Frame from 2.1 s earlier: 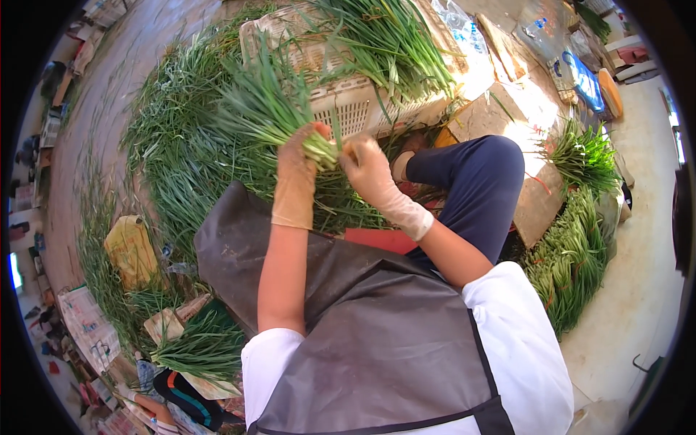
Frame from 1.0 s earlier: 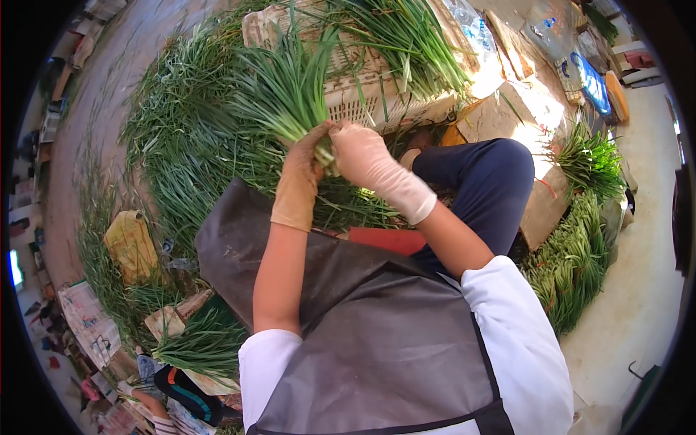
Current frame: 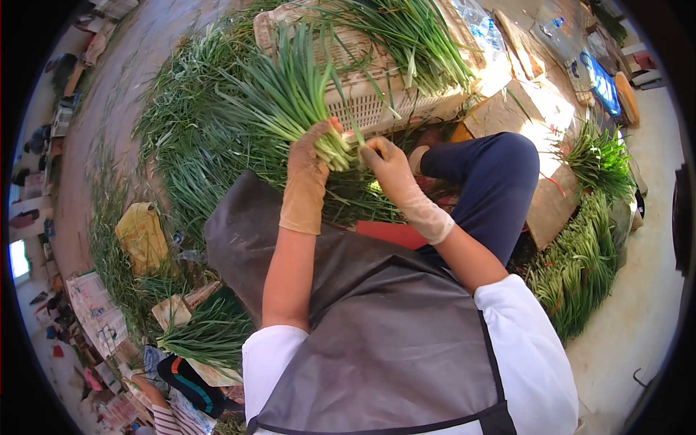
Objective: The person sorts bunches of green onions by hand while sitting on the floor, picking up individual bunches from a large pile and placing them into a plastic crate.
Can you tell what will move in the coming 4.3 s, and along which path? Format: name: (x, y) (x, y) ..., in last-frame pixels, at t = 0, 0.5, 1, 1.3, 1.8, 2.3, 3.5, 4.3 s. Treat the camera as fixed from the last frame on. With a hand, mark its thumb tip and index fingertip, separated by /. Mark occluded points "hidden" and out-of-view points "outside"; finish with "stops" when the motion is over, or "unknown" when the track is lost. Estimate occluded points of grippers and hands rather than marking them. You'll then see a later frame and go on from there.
bunch of green onions: (294, 103) (315, 82) (195, 147) (354, 48) (590, 115) (546, 120) (547, 142) (547, 142)
left hand: (318, 122)/(323, 121) (365, 151)/(353, 132) (291, 149)/(267, 107) (158, 120)/(162, 113) (295, 105)/(305, 98) (323, 108)/(328, 107) (317, 155)/(324, 146) (314, 108)/(322, 108)
right hand: (360, 157)/(364, 162) (330, 135)/(345, 110) (352, 161)/(334, 112) (478, 30)/outside (583, 160)/(594, 158) (528, 148)/(536, 149) (387, 70)/(408, 78) (368, 180)/(376, 177)

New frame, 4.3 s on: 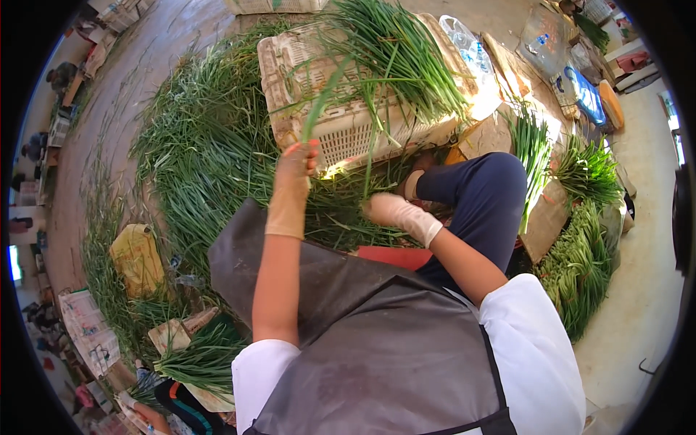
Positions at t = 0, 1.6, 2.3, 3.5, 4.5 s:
bunch of green onions: (318, 109) (318, 132) (329, 137) (264, 140) (284, 150)
left hand: (306, 142)/(313, 143) (329, 156)/(329, 157) (320, 173)/(337, 178) (278, 171)/(293, 166) (309, 159)/(313, 159)
right hand: (360, 210)/(368, 206) (340, 178)/(347, 176) (324, 98)/(312, 103) (358, 121)/(384, 93) (361, 210)/(360, 201)

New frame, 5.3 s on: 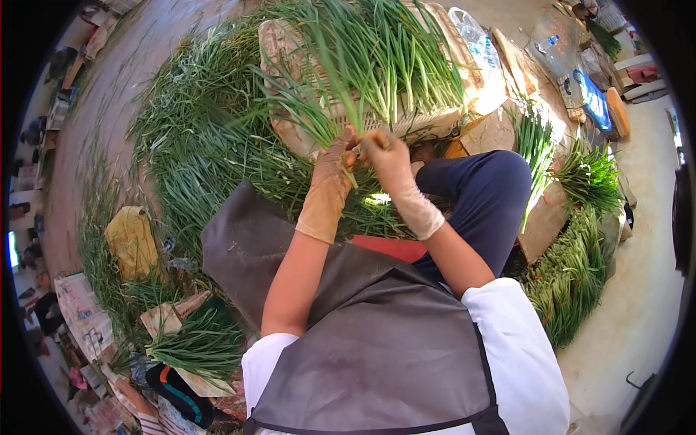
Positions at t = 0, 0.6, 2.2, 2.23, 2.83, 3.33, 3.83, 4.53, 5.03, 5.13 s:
bunch of green onions: (313, 120) (227, 94) (286, 110) (287, 108) (247, 102) (311, 111) (277, 115) (287, 130) (293, 122) (298, 123)
left hand: (345, 132)/(351, 133) (266, 98)/(268, 101) (315, 150)/(316, 144) (313, 154)/(315, 149) (283, 112)/(293, 114) (340, 126)/(344, 127) (310, 133)/(316, 127) (330, 152)/(325, 153) (325, 147)/(325, 149) (329, 153)/(328, 155)
right hand: (367, 138)/(362, 144) (360, 193)/(366, 190) (327, 93)/(322, 83) (338, 77)/(333, 72) (367, 82)/(382, 83) (358, 146)/(361, 149) (337, 158)/(341, 157) (361, 143)/(353, 148) (349, 171)/(341, 170) (346, 170)/(340, 167)

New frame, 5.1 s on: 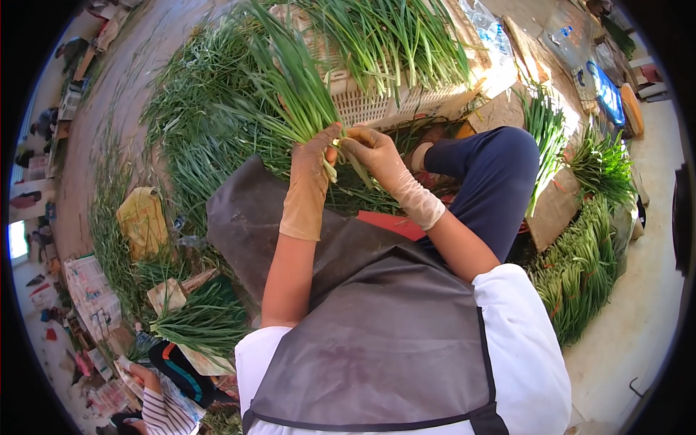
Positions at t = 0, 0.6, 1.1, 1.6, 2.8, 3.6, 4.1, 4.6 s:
bunch of green onions: (302, 96) (233, 113) (322, 72) (265, 68) (310, 90) (288, 116) (197, 129) (305, 86)
left hand: (332, 124)/(332, 127) (282, 109)/(279, 107) (325, 110)/(325, 112) (295, 95)/(302, 92) (336, 111)/(341, 110) (302, 152)/(306, 143) (215, 136)/(237, 115) (335, 97)/(339, 100)
right hand: (348, 141)/(343, 139) (353, 145)/(360, 137) (342, 129)/(349, 130) (389, 44)/(388, 48) (362, 108)/(378, 106) (326, 66)/(325, 79) (342, 94)/(353, 104) (356, 105)/(357, 108)

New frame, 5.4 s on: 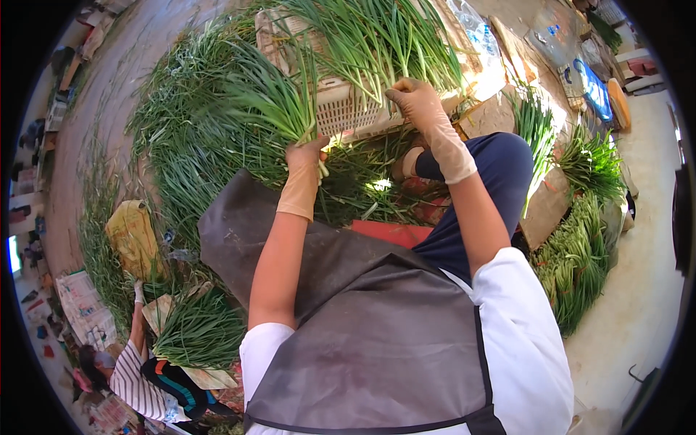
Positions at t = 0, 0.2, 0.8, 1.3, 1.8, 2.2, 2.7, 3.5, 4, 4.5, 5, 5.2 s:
bunch of green onions: (285, 107) (281, 95) (293, 114) (285, 111) (213, 116) (255, 83) (263, 93) (299, 91) (291, 86) (314, 89) (269, 56) (276, 70)
left hand: (322, 136)/(317, 137) (321, 128)/(318, 130) (329, 134)/(333, 136) (330, 142)/(330, 139) (220, 110)/(232, 112) (301, 95)/(303, 97) (302, 111)/(306, 110) (323, 111)/(329, 111) (309, 113)/(317, 109) (341, 112)/(344, 115) (306, 70)/(313, 65) (318, 86)/(320, 85)
right hand: (382, 90)/(384, 96) (373, 104)/(381, 107) (360, 123)/(351, 130) (313, 108)/(311, 88) (371, 186)/(375, 180) (350, 101)/(356, 101) (367, 101)/(380, 105) (341, 116)/(358, 113) (379, 77)/(387, 80) (354, 128)/(359, 128) (393, 86)/(401, 91) (379, 91)/(382, 96)

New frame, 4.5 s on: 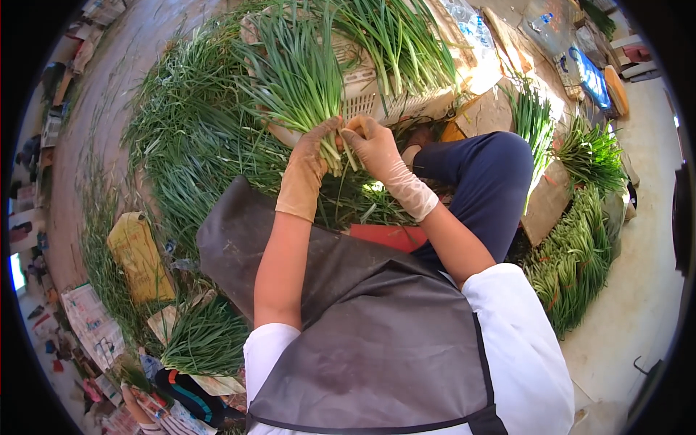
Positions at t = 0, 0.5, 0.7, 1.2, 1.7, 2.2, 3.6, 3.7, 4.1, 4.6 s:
bunch of green onions: (304, 92) (253, 63) (263, 76) (302, 100) (306, 94) (298, 93) (275, 103) (244, 104) (216, 43) (310, 85)
left hand: (333, 116)/(337, 118) (292, 75)/(300, 69) (307, 91)/(309, 89) (334, 126)/(340, 126) (340, 111)/(349, 111) (325, 115)/(332, 114) (300, 125)/(304, 122) (271, 114)/(275, 110) (266, 49)/(270, 44) (339, 111)/(342, 112)
right hand: (347, 132)/(353, 131) (386, 85)/(395, 89) (372, 91)/(376, 96) (343, 113)/(349, 116) (368, 111)/(365, 115) (349, 120)/(350, 131) (355, 114)/(350, 126) (345, 148)/(345, 161) (391, 80)/(404, 75) (352, 119)/(357, 122)

